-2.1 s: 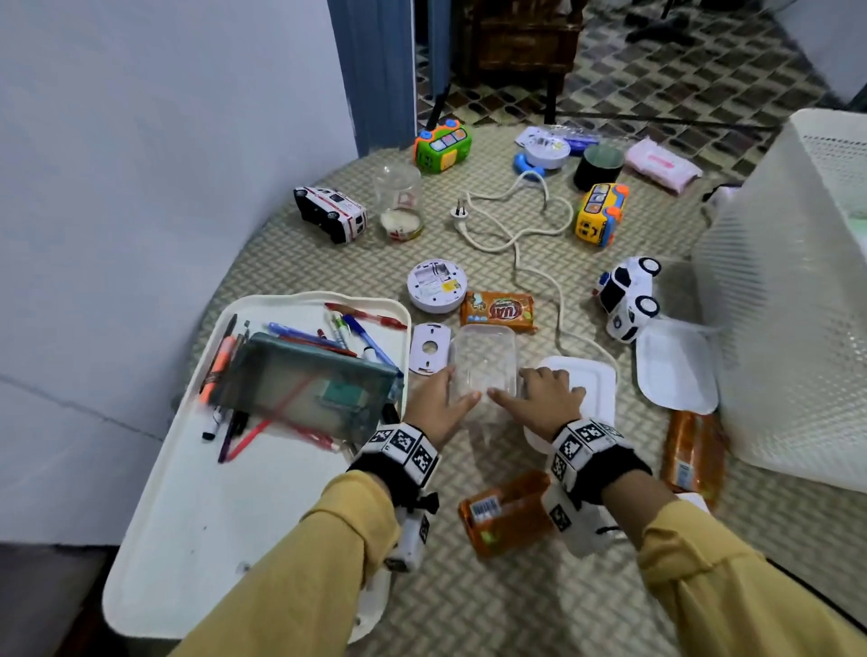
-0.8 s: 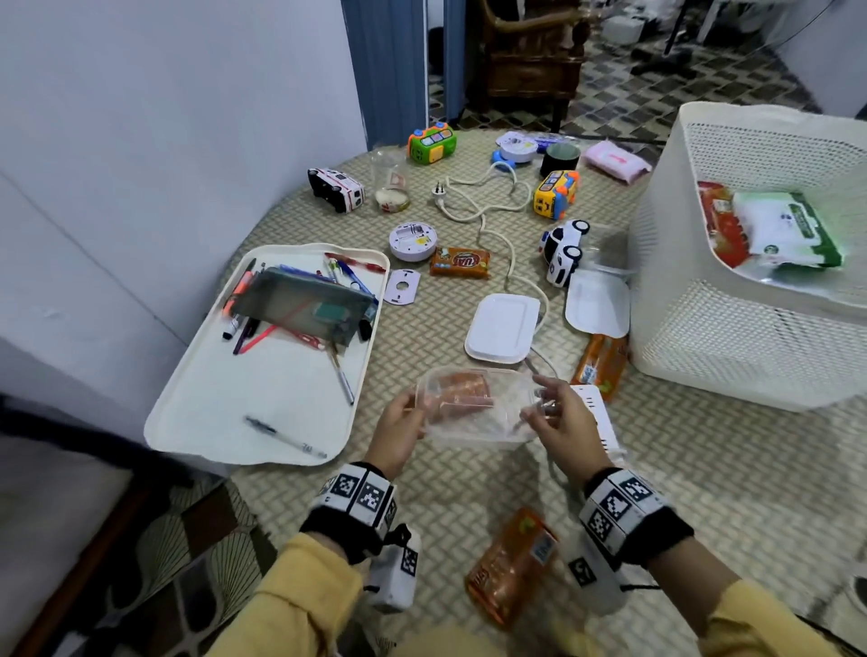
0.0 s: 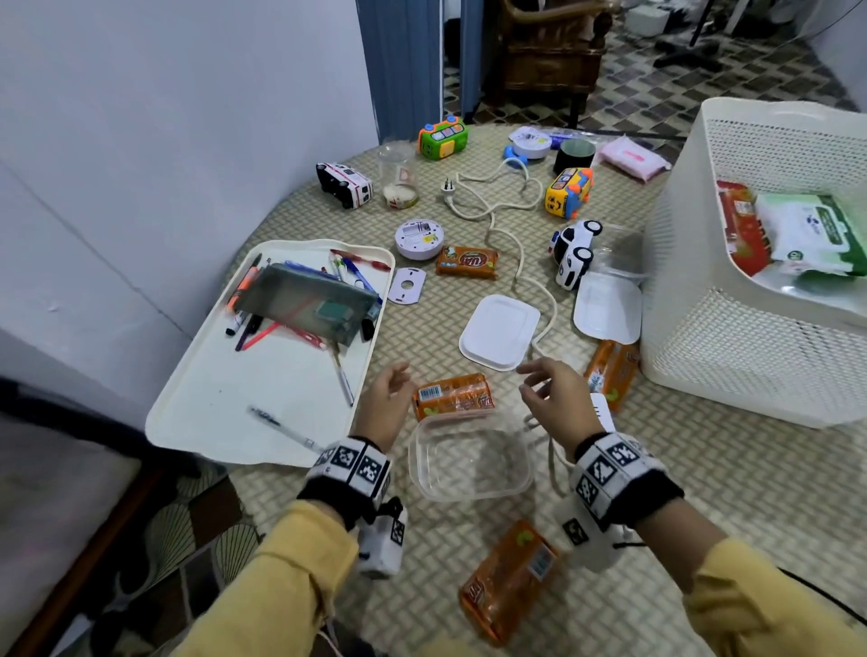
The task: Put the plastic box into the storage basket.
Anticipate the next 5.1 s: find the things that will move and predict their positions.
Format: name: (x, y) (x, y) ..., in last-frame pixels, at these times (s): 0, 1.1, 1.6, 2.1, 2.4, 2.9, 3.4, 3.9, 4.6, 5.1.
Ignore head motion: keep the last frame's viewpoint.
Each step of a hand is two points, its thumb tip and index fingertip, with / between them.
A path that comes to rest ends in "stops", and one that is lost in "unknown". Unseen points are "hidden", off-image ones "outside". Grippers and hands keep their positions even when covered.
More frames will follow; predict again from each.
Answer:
white plastic box lid: (499, 332) (480, 315) (473, 342) (476, 443) (472, 453) (473, 439) (471, 443) (471, 443) (486, 450) (486, 450)
left hand: (413, 383)/(409, 365) (463, 339)/(442, 317) (424, 314)/(440, 322) (425, 441)/(419, 427) (421, 457)/(407, 419) (421, 442)/(417, 410) (420, 417)/(418, 415) (419, 418)/(420, 417) (494, 329)/(488, 318) (593, 284)/(592, 267)
right hand: (527, 388)/(519, 374) (500, 341)/(516, 326) (507, 372)/(511, 359) (533, 458)/(527, 420) (526, 464)/(524, 417) (520, 452)/(517, 402) (512, 406)/(513, 408) (509, 407)/(509, 411) (600, 330)/(590, 332) (618, 297)/(635, 274)

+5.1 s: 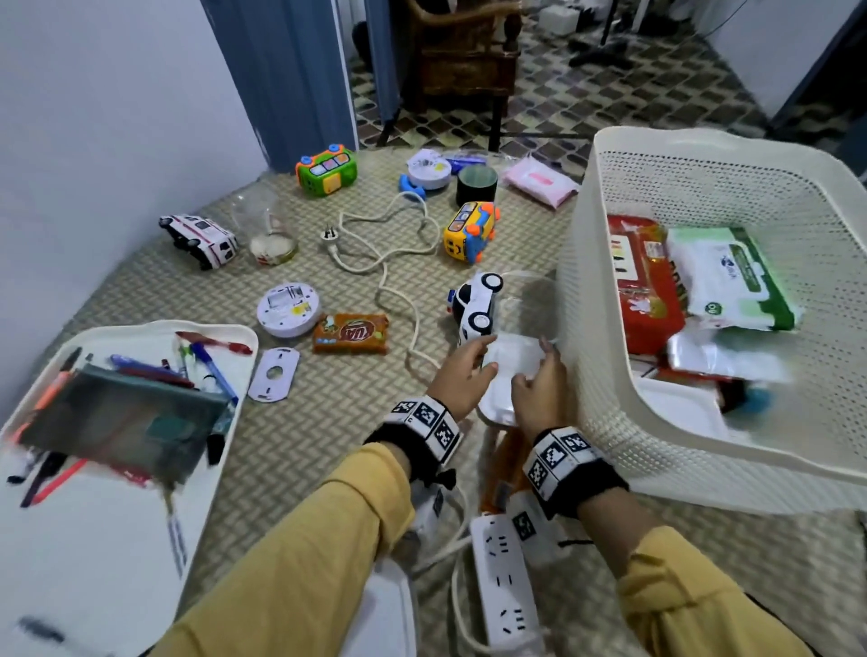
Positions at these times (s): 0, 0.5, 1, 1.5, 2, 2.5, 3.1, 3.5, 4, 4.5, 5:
clear plastic box: (526, 303) (526, 303) (497, 367) (416, 454) (334, 589) (336, 608) (361, 628) stops
white plastic box lid: (509, 375) (509, 375) (509, 375) (509, 375) (509, 375) (509, 375) (509, 375) (515, 374) (501, 365) (468, 358) (375, 485)
left hand: (492, 362)/(492, 337) (487, 340)/(480, 326) (445, 369)/(447, 354) (333, 446)/(345, 434) (228, 581)/(240, 562) (236, 610)/(243, 591) (430, 428)/(433, 416) (484, 405)/(477, 390) (470, 394)/(466, 384) (435, 384)/(416, 351) (292, 541)/(287, 462)
right hand: (524, 375)/(542, 342) (520, 362)/(521, 355) (507, 390)/(525, 372) (480, 441)/(481, 419) (394, 542)/(394, 533) (389, 575)/(390, 550) (524, 450)/(528, 428) (517, 433)/(520, 419) (513, 410)/(521, 392) (492, 399)/(512, 372) (416, 466)/(448, 419)

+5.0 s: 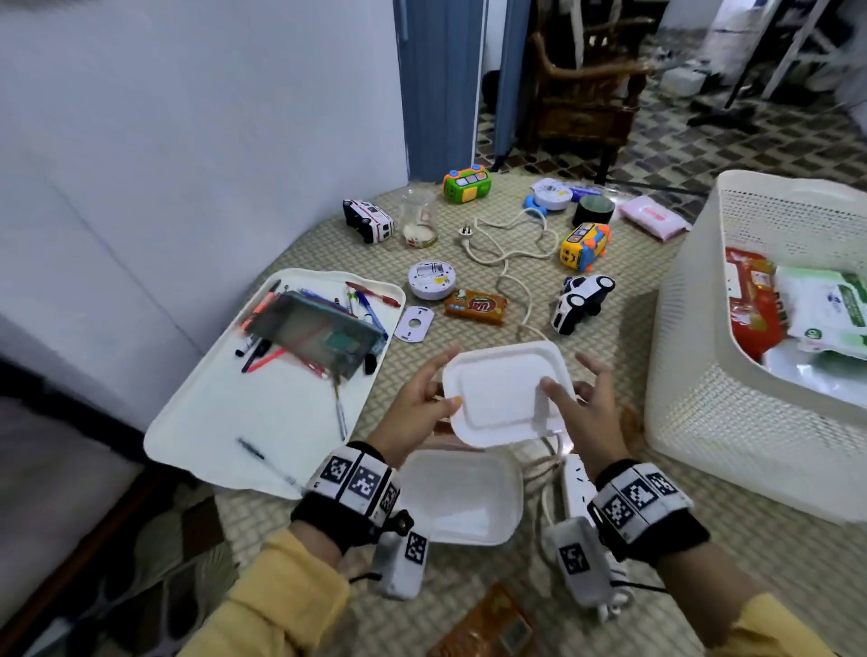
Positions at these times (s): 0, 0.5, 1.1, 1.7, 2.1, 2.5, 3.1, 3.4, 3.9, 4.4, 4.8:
clear plastic box: (461, 508) (461, 508) (461, 508) (461, 508) (461, 508) (461, 508) (463, 512) (465, 514) (541, 463) (863, 514) outside
white plastic box lid: (461, 499) hidden hidden hidden hidden hidden (461, 509) (463, 512) (543, 461) outside outside
clear plastic box: (461, 494) (461, 482) (462, 491) (459, 492) (448, 441) (463, 463) (579, 493) (594, 515) (664, 514) outside outside
white plastic box lid: (507, 393) (461, 458) (459, 484) (456, 484) (445, 434) (460, 457) (578, 487) (593, 510) (667, 511) outside outside
left hand: (457, 402)/(459, 352) (404, 433)/(399, 429) (411, 436)/(407, 448) (409, 435)/(406, 450) (417, 421)/(387, 402) (435, 427)/(430, 410) (467, 503)/(448, 462) (468, 484)/(451, 461) (514, 414)/(517, 402) (845, 447)/(834, 430) outside
right hand: (546, 379)/(572, 354) (510, 424)/(515, 416) (511, 445)/(510, 460) (495, 448)/(502, 456) (496, 445)/(502, 457) (483, 426)/(487, 415) (602, 457)/(612, 447) (604, 487)/(641, 476) (735, 500)/(732, 489) outside outside

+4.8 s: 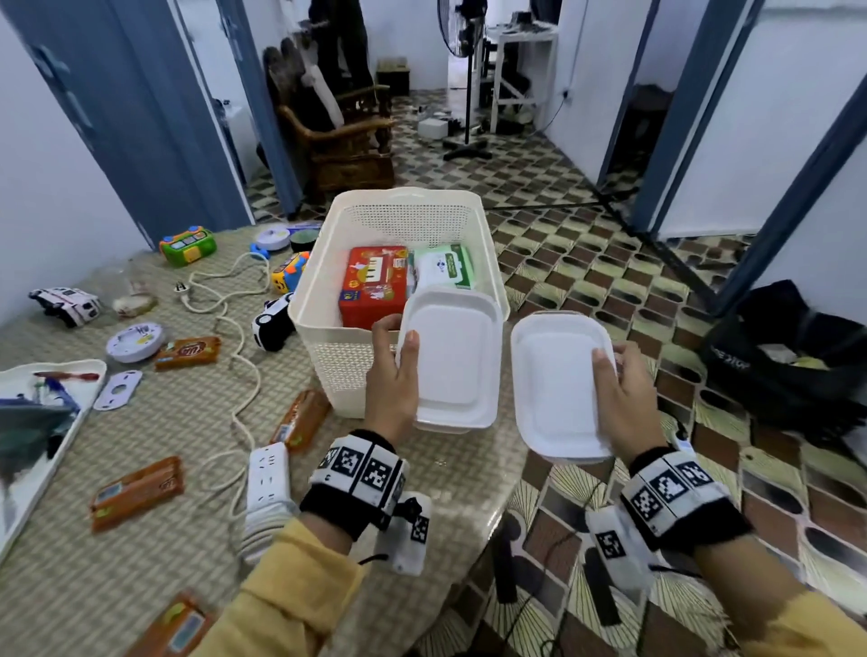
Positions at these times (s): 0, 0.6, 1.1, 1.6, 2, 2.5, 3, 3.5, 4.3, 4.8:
clear plastic box: (451, 363) (435, 236) (386, 177) (381, 190) (393, 248) (387, 308) (389, 312) (413, 334) stops
white plastic box lid: (451, 356) (426, 237) (375, 182) (371, 196) (386, 254) (382, 312) (383, 317) (391, 316) hidden hidden
clear plastic box: (564, 389) (501, 255) (417, 197) (362, 214) (367, 257) (372, 274) (372, 277) (371, 280) (366, 357) (384, 340)
white plastic box lid: (564, 383) (500, 251) (414, 194) (356, 213) (360, 259) (365, 276) (365, 279) (363, 283) (352, 359) (370, 345)
left hand: (411, 329)/(407, 317) (377, 224)/(371, 217) (320, 190)/(304, 185) (325, 204)/(304, 223) (361, 264)/(335, 285) (364, 321)/(332, 342) (379, 313)/(345, 314) (365, 281)/(327, 277) (421, 338)/(387, 318) (416, 340)/(394, 315)
right hand: (601, 345)/(596, 350) (528, 200)/(521, 204) (444, 148)/(435, 151) (372, 160)/(365, 166) (366, 215)/(360, 217) (367, 234)/(360, 235) (367, 238)/(357, 236) (367, 240)/(359, 242) (359, 294)/(362, 306) (440, 323)/(404, 328)

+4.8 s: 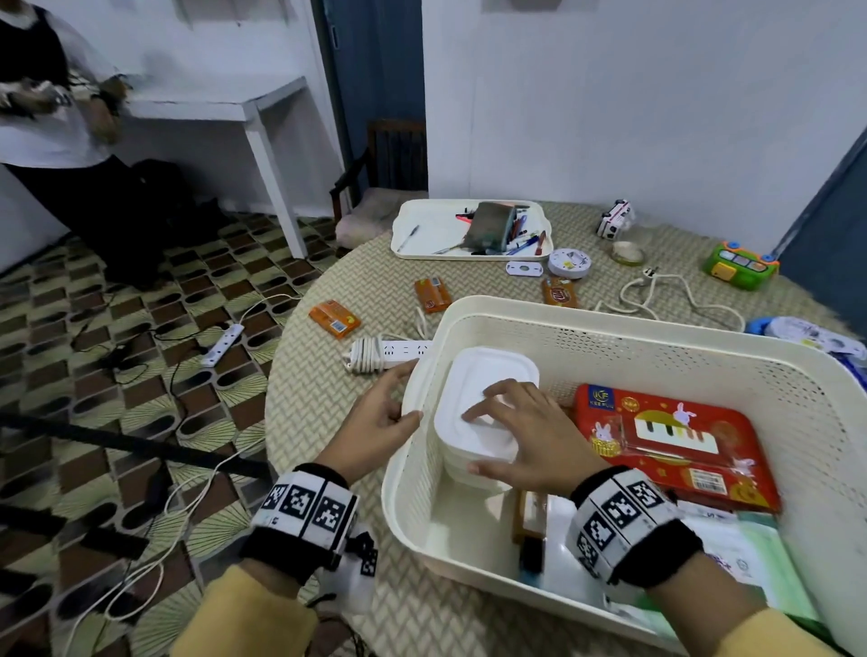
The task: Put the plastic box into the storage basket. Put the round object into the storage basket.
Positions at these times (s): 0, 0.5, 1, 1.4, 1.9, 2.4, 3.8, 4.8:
white plastic box lid: (486, 401) (485, 382) (493, 384) stops
left hand: (419, 411)/(428, 369) (424, 411)/(428, 363) (448, 400)/(442, 354) (772, 580)/(790, 530) outside outside outside outside/(855, 362)
right hand: (469, 465)/(463, 414) (465, 447)/(460, 403) (533, 388)/(543, 325) (809, 595)/(845, 522) outside outside outside outside

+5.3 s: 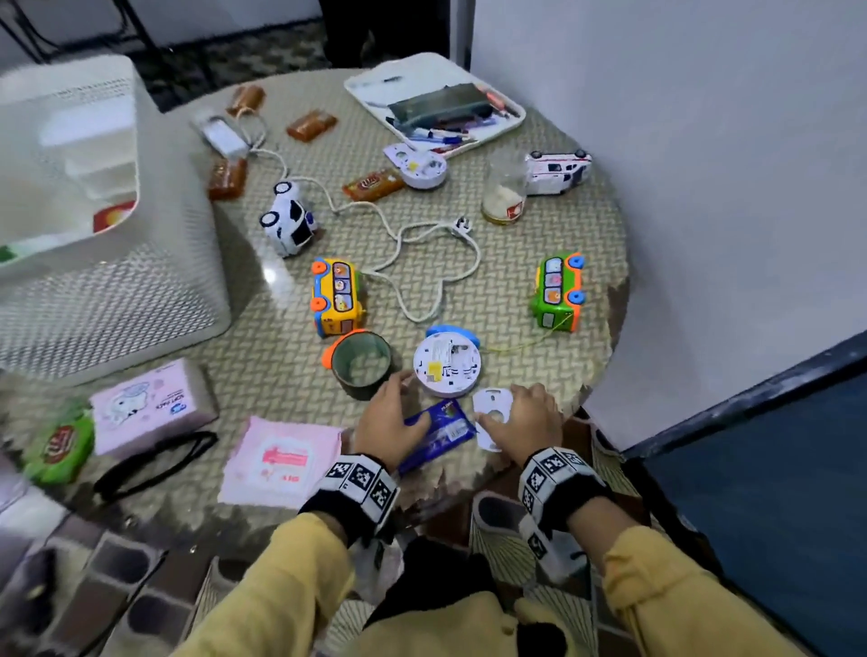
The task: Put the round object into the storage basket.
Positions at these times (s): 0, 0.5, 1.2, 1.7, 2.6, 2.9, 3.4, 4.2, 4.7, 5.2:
round white smoke detector: (447, 363) (446, 363) (438, 308) (420, 237) (401, 230) (402, 241) (410, 240) (407, 242) (409, 243) (401, 246)
white mounting plate: (492, 413) (512, 372) (462, 293) (419, 212) (397, 213) (399, 226) (408, 228) (403, 228) (405, 228) (409, 222)
left hand: (430, 413)/(414, 376) (456, 402)/(416, 344) (448, 348)/(425, 283) (426, 288)/(402, 211) (398, 280)/(385, 194) (398, 291)/(386, 211) (411, 287)/(389, 208) (416, 289)/(386, 212) (410, 289)/(395, 207) (404, 291)/(390, 212)
right hand: (482, 413)/(515, 393) (492, 384)/(520, 351) (449, 321)/(461, 275) (409, 245)/(406, 189) (399, 243)/(379, 191) (399, 258)/(385, 205) (399, 260)/(416, 219) (406, 260)/(415, 216) (402, 261)/(402, 211) (395, 256)/(403, 204)

